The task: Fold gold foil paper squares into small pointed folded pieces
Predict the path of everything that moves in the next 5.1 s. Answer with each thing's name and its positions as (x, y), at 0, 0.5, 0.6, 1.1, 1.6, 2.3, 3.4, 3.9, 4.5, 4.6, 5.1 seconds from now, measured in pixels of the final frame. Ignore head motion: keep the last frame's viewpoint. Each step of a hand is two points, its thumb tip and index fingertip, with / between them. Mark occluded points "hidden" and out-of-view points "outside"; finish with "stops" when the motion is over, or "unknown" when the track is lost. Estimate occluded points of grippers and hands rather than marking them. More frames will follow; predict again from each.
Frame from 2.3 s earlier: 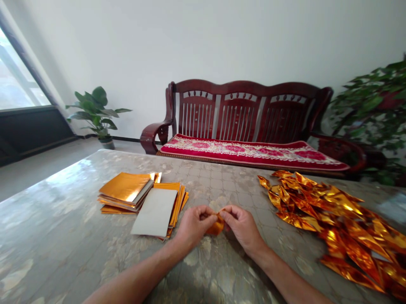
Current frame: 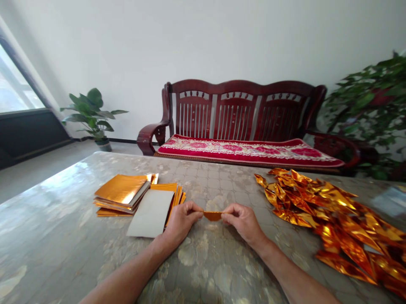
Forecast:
left hand: (202, 214)/(202, 215) (200, 214)/(201, 215) (200, 215)/(202, 217) (201, 215)/(204, 219) (203, 216)/(206, 217) (202, 217)/(203, 222) (206, 221)/(211, 224) (207, 218)/(215, 218) (208, 218)/(214, 218) (208, 218)/(214, 219) (205, 216)/(212, 217)
right hand: (222, 214)/(224, 219) (224, 212)/(220, 213) (224, 213)/(219, 213) (227, 215)/(215, 216) (227, 217)/(219, 218) (224, 219)/(215, 221) (221, 220)/(213, 223) (220, 219)/(212, 221) (219, 221)/(211, 222) (219, 221)/(211, 222) (221, 218)/(211, 217)

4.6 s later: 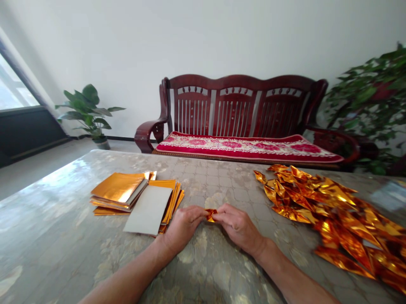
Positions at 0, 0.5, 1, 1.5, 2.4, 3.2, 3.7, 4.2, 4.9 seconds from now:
left hand: (206, 216)/(213, 217) (204, 213)/(210, 215) (205, 215)/(209, 215) (206, 217)/(211, 216) (206, 218)/(212, 218) (206, 218)/(213, 220) (207, 221)/(212, 227) (207, 214)/(212, 216) (206, 214)/(210, 218)
right hand: (217, 218)/(209, 219) (220, 215)/(210, 215) (218, 215)/(209, 216) (219, 216)/(210, 215) (216, 219)/(211, 221) (215, 218)/(212, 221) (215, 219)/(215, 226) (215, 216)/(214, 215) (216, 214)/(211, 214)

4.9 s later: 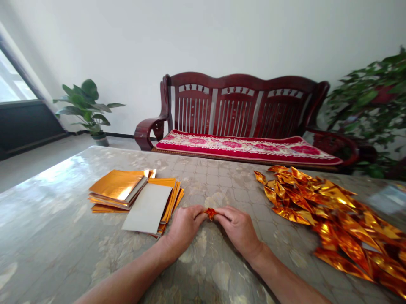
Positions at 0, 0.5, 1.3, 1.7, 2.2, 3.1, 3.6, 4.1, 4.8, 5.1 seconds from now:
left hand: (206, 214)/(210, 218) (207, 214)/(212, 219) (207, 219)/(209, 227) (204, 213)/(206, 217) (203, 215)/(205, 220) (206, 212)/(208, 213) stops
right hand: (216, 214)/(211, 214) (215, 216)/(210, 215) (216, 218)/(211, 218) (214, 215)/(209, 214) (216, 214)/(208, 211) (216, 210)/(210, 204) (218, 211)/(211, 207) (217, 210)/(212, 212) stops

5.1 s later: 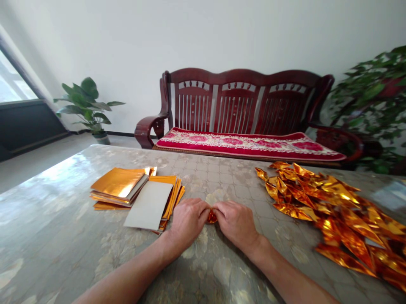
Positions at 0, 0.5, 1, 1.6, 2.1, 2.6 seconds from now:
left hand: (208, 209)/(209, 213) (207, 212)/(208, 217) (203, 203)/(206, 208) (200, 212)/(211, 210) (193, 214)/(211, 211) (206, 216)/(210, 217)
right hand: (216, 208)/(213, 211) (217, 210)/(218, 218) (228, 210)/(218, 206) (222, 209)/(215, 211) (233, 218)/(214, 207) (221, 215)/(214, 216)

